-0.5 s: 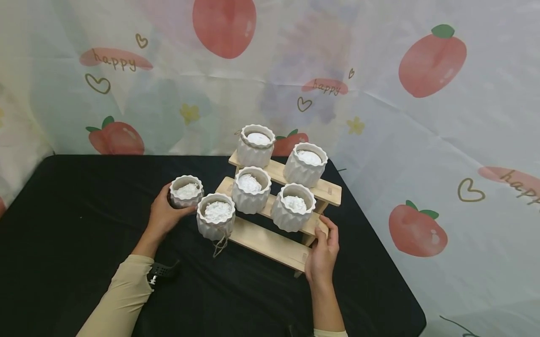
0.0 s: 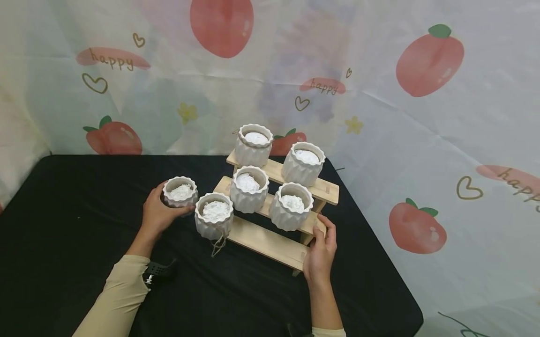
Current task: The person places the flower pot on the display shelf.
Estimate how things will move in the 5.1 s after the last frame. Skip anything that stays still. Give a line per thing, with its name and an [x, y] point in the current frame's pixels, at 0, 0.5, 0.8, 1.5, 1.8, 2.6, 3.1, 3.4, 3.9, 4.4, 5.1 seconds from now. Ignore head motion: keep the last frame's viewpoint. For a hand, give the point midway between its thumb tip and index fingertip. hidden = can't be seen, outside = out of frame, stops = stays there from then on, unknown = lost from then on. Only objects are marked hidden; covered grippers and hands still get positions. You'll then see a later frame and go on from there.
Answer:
white ribbed ceramic flower pot: [181, 194] [167, 187] [161, 180] [187, 184] [217, 200] [263, 234] stops
left hand: [191, 194] [178, 185] [173, 178] [200, 185] [228, 201] [273, 235] [269, 234] stops

